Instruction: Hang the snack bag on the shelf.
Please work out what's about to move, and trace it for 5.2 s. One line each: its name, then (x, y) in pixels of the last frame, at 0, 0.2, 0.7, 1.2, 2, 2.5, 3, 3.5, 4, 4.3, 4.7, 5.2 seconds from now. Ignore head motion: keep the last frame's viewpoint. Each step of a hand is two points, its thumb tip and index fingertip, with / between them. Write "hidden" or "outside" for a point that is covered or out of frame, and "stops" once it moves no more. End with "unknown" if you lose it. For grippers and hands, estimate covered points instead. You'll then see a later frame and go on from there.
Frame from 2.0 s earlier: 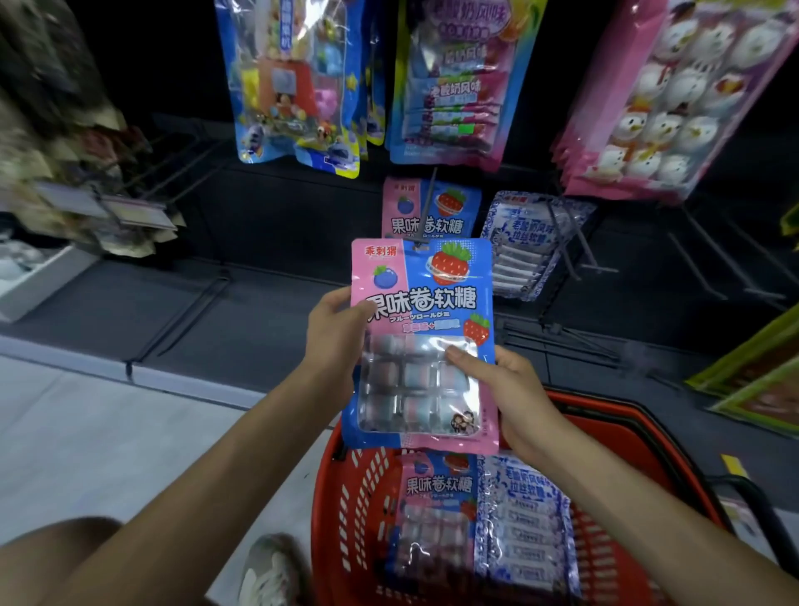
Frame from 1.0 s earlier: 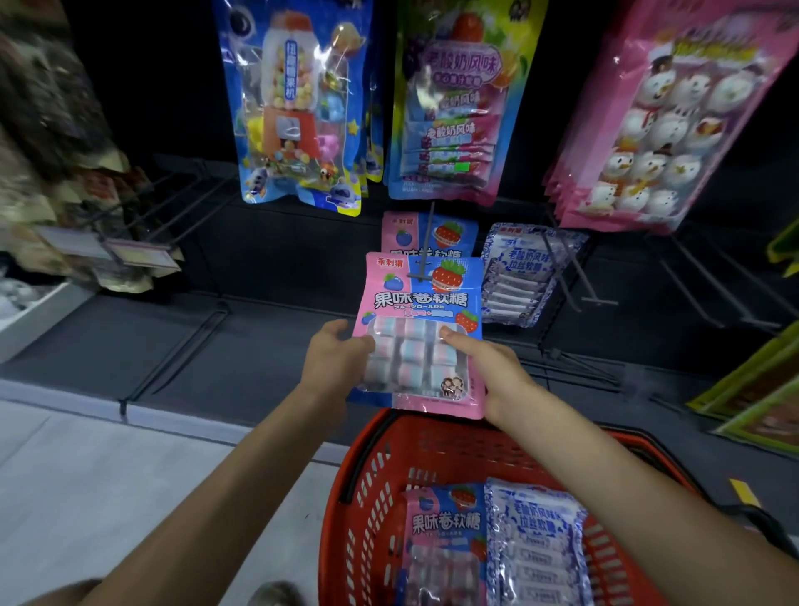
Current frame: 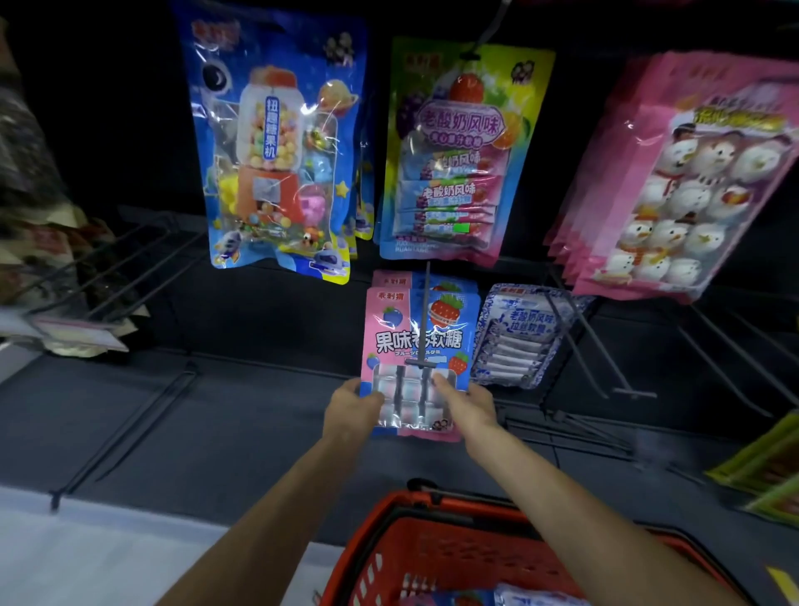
pink and blue fruit candy bag: (418, 360) (421, 355) (413, 339) (420, 334) stops
pink and blue fruit candy bag: (449, 598) (449, 598) (449, 598) (449, 598) (449, 598) (449, 598) (449, 598) (449, 598) (449, 598) outside outside outside
left hand: (376, 396)/(379, 391) (386, 387)/(390, 369) (367, 314)/(369, 299) (379, 298)/(383, 288) (385, 293)/(376, 274) (390, 330)/(377, 296) (458, 465)/(453, 409) outside/(402, 564) outside/(394, 575) outside/(392, 578) outside/(401, 566) (526, 579)/(527, 590)
right hand: (435, 373)/(446, 384) (442, 370)/(451, 374) (461, 325)/(463, 329) (470, 296)/(469, 306) (468, 313)/(474, 290) (461, 347)/(470, 311) (504, 492)/(504, 419) outside/(496, 602) outside/(451, 603) outside/(455, 605) outside (615, 581)/(617, 575)

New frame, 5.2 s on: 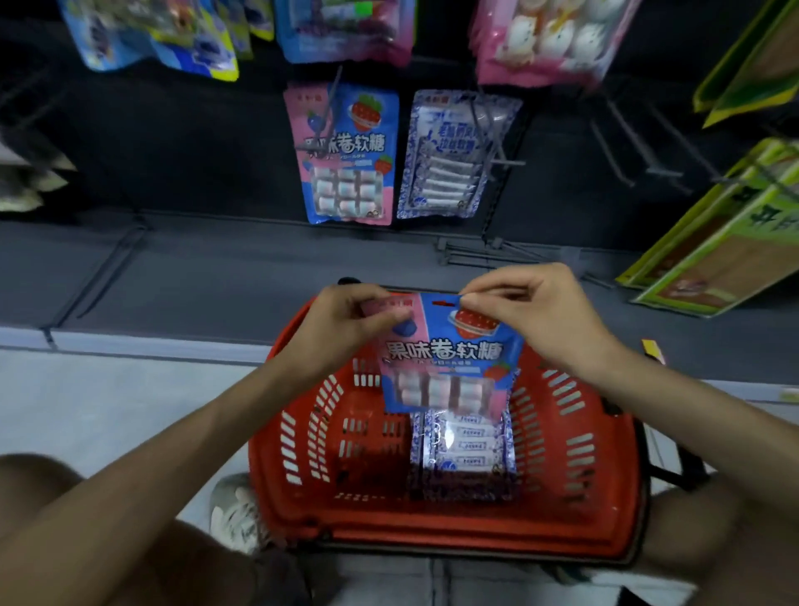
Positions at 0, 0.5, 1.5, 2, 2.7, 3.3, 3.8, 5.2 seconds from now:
pink and blue fruit candy bag: (447, 354) (437, 295) (319, 262) (322, 247) (329, 196) (345, 181) (345, 165) (344, 161)
left hand: (405, 316)/(403, 320) (382, 230)/(390, 242) (280, 207)/(260, 193) (285, 218)/(235, 198) (285, 213)/(276, 193) (310, 206)/(297, 187) (290, 120)/(290, 126) (299, 168)/(299, 143)
right hand: (465, 305)/(464, 299) (458, 325)/(459, 311) (341, 263)/(345, 245) (333, 238)/(342, 238) (330, 190)/(359, 203) (344, 178)/(378, 197) (369, 143)/(384, 155) (365, 162)/(387, 147)

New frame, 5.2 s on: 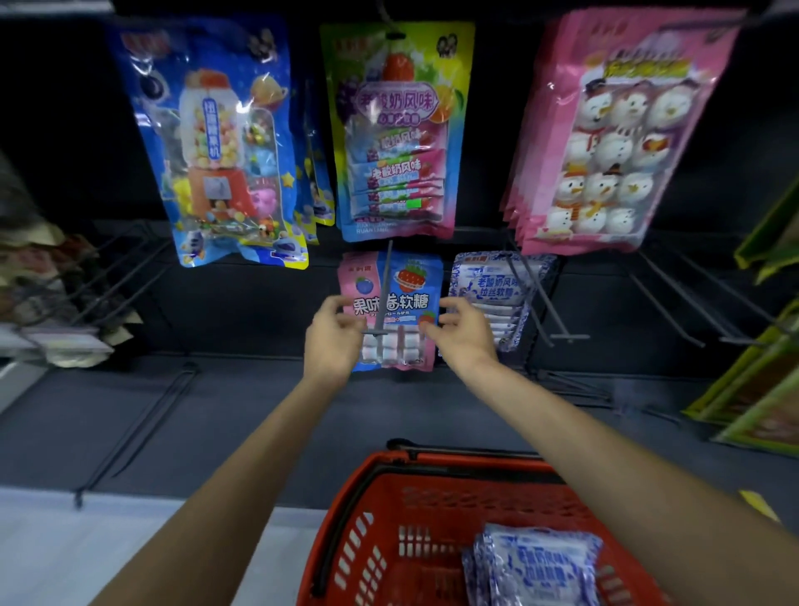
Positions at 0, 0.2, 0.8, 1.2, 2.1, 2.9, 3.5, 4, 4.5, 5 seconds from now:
blue and white yogurt candy bag: (539, 575) (539, 575) (539, 575) outside outside (548, 487) (559, 456) (564, 465) (569, 464) (551, 439)
left hand: (354, 329)/(354, 306) (389, 368)/(387, 350) (535, 585)/(527, 527) (516, 579)/(545, 528) (565, 546)/(559, 547) (540, 392)/(541, 390) (522, 377)/(514, 374) (522, 372)/(511, 381) (520, 366)/(500, 368) (516, 399)/(493, 374)
right hand: (416, 321)/(435, 304) (431, 371)/(442, 345) outside/(598, 561) outside outside (577, 495)/(572, 449) (594, 445)/(585, 424) (598, 439)/(587, 426) (601, 428)/(593, 422) (579, 402)/(574, 404)

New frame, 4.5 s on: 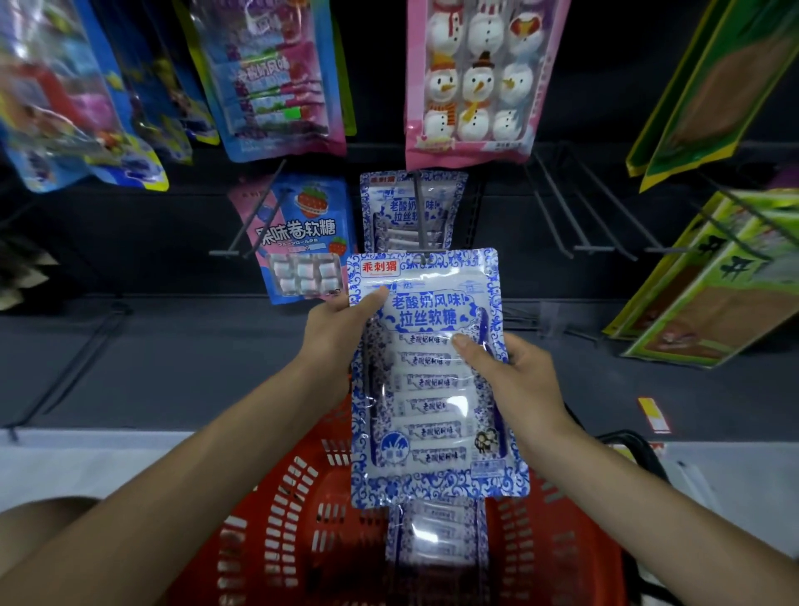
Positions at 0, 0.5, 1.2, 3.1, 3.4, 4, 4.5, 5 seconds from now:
blue and white yogurt candy bag: (432, 376) (417, 354) (420, 323) (415, 226) stops
left hand: (388, 285)/(381, 289) (388, 318)/(372, 296) (393, 283)/(363, 254) (394, 241)/(359, 215) (396, 248)/(357, 220) (398, 270)/(367, 238) (427, 380)/(418, 316) (423, 512)/(427, 455)
right hand: (460, 341)/(458, 336) (446, 318)/(446, 320) (436, 313)/(471, 270) unknown

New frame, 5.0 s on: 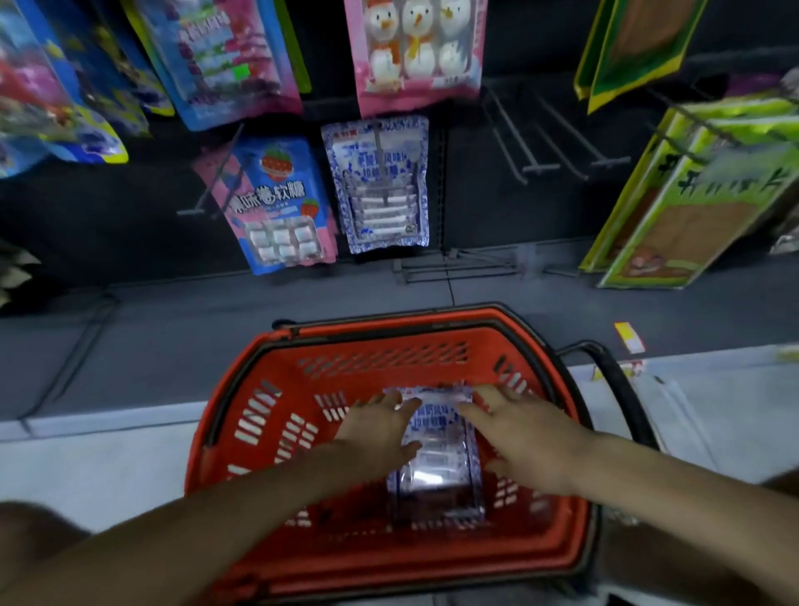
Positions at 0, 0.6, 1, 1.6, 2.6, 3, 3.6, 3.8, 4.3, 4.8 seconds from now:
blue and white yogurt candy bag: (436, 452) (429, 458) (428, 458) (437, 448) (420, 294) (414, 316) (412, 307) (415, 297) (404, 253) (401, 220)
left hand: (417, 440)/(417, 392) (424, 417)/(434, 388) (411, 414)/(422, 404) (417, 386)/(430, 384) (353, 212)/(314, 168) (362, 243)/(338, 245) (363, 258)/(352, 260) (359, 261)/(347, 258) (361, 238)/(335, 212) (360, 226)/(331, 198)
right hand: (485, 462)/(454, 396) (538, 470)/(492, 426) (534, 469)/(490, 429) (498, 456)/(490, 420) (439, 291)/(434, 282) (431, 294)/(424, 285) (427, 278)/(424, 281) (426, 262)/(438, 287) (404, 216)/(425, 240) (409, 185)/(434, 206)

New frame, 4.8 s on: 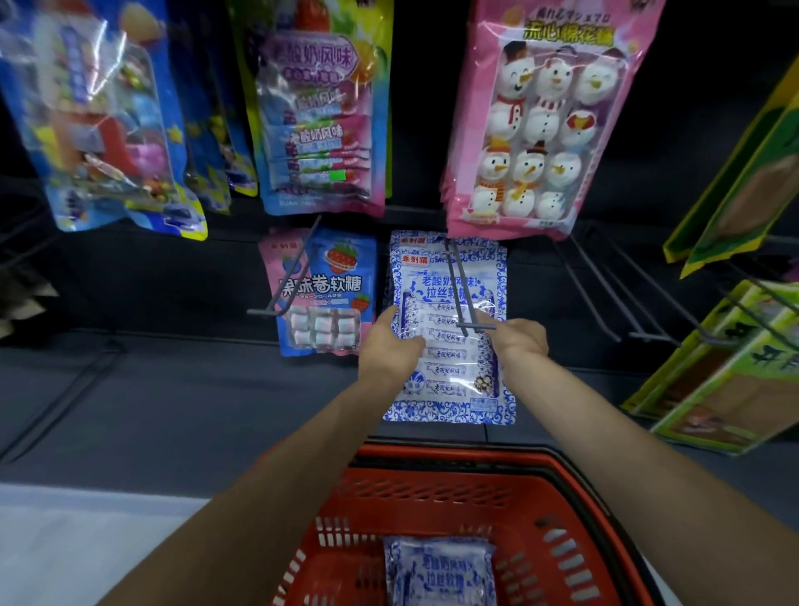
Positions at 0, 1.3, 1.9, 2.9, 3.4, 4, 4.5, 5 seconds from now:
blue and white yogurt candy bag: (449, 332) (440, 298) (438, 293) (441, 300) stops
blue and white yogurt candy bag: (439, 576) (439, 576) (439, 576) (439, 576) (439, 576) (426, 602) (423, 605) (423, 587)
left hand: (415, 339)/(389, 303) (416, 296)/(383, 281) (422, 299)/(392, 272) (430, 379)/(422, 325) (453, 592)/(459, 507) outside/(410, 570) (436, 604)/(380, 561) outside/(390, 567)
right hand: (473, 307)/(491, 328) (459, 292)/(485, 292) (460, 277)/(488, 285) (456, 406)/(477, 340) outside/(499, 548) outside outside outside

